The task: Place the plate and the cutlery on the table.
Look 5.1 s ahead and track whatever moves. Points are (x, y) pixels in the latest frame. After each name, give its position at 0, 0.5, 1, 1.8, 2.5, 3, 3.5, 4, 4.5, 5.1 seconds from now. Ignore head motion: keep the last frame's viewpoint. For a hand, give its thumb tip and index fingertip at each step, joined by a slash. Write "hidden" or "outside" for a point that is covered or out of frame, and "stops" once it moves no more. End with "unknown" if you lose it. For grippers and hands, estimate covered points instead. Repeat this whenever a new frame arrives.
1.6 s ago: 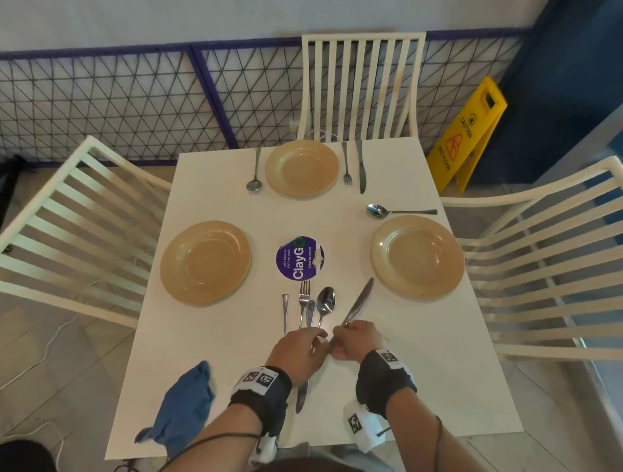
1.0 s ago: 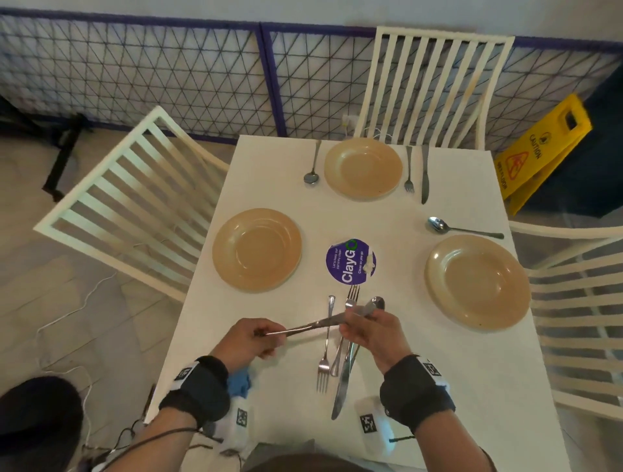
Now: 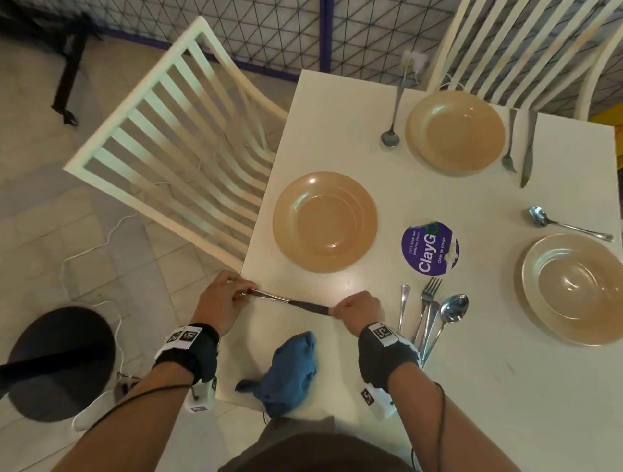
silver fork: (401, 314) (401, 314) (398, 337) (387, 346) (318, 304) (294, 280) stops
oval silver spoon: (439, 332) (439, 332) (439, 332) (439, 332) (439, 332) (439, 332) (439, 332) (439, 332) (440, 329) (471, 344)
left hand: (250, 301)/(257, 290) (250, 301)/(258, 285) (328, 314)/(335, 308) (386, 328)/(381, 305) (272, 305)/(272, 294) (253, 271)/(256, 264) (254, 266)/(260, 264) (258, 263)/(262, 256) (364, 323)/(373, 322) (427, 356)/(438, 355)
right hand: (329, 308)/(334, 312) (339, 304)/(345, 304) (405, 332)/(408, 340) (403, 363)/(405, 364) (368, 308)/(362, 310) (336, 292)/(335, 288) (329, 284)/(332, 284) (369, 287)/(369, 298) (444, 325)/(450, 328) (478, 342)/(492, 332)

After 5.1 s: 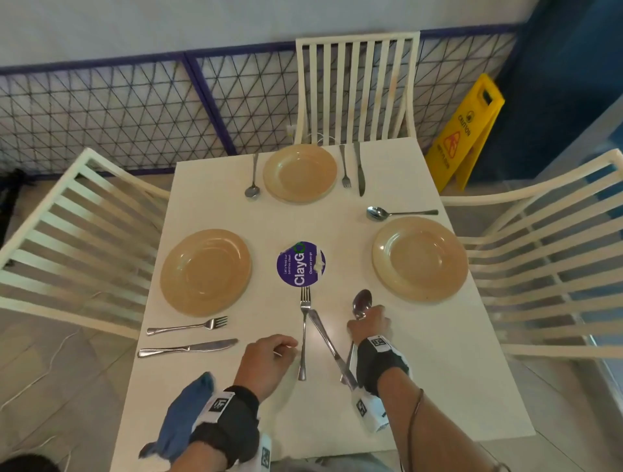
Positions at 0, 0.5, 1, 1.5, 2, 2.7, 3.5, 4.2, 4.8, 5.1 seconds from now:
oval silver spoon: (354, 334) (360, 331) (353, 318) (319, 307) (342, 321) (273, 284) (211, 220) (215, 228) (202, 220) (204, 221)
left hand: (293, 352)/(300, 348) (309, 349)/(315, 345) (305, 343)/(312, 340) (298, 332)/(310, 331) (327, 338)/(336, 337) (236, 289)/(234, 282) (165, 217)/(165, 215) (171, 225)/(174, 224) (172, 216)/(175, 213) (252, 266)/(257, 263)
right hand: (354, 328)/(368, 317) (356, 326)/(363, 315) (351, 310)/(354, 296) (314, 310)/(315, 301) (347, 310)/(343, 302) (317, 280)/(315, 275) (242, 214)/(244, 210) (236, 206)/(239, 212) (275, 231)/(273, 233) (321, 301)/(321, 307)

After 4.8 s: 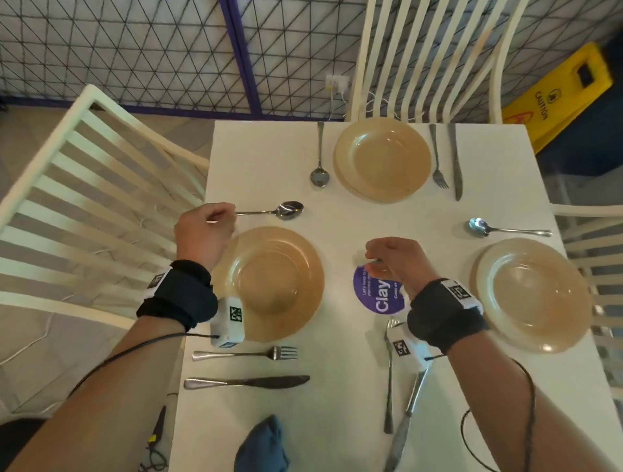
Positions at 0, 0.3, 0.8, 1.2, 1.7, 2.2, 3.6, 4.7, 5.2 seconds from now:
silver fork: (390, 376) (390, 376) (385, 370) (401, 360) (507, 376) (548, 378) (541, 366) stops
silver table knife: (408, 414) (408, 414) (408, 414) (408, 414) (408, 414) hidden hidden (400, 414) (447, 437)
left hand: (231, 214)/(236, 210) (352, 304)/(356, 298) (398, 326)/(398, 310) (418, 318)/(432, 323) (493, 342)/(512, 344) (507, 383)/(517, 375) (471, 382)/(467, 376) (376, 452)/(381, 453) (414, 457)/(424, 460)
right hand: (368, 248)/(365, 249) (423, 346)/(422, 354) (437, 424)/(435, 422) (454, 417)/(447, 402) (535, 425)/(533, 425) (576, 389)/(585, 382) (574, 402)/(568, 385) (435, 398)/(438, 371) (509, 439)/(504, 423)

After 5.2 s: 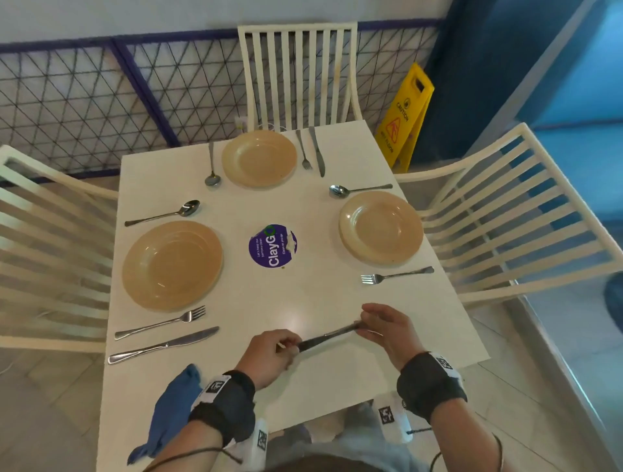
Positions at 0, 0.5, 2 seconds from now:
silver table knife: (328, 337) (392, 316) (402, 293)
left hand: (295, 349)/(301, 347) (366, 325)/(370, 313) (380, 299)/(379, 290)
right hand: (364, 318)/(362, 311) (433, 309)/(435, 304) (435, 282)/(435, 281)

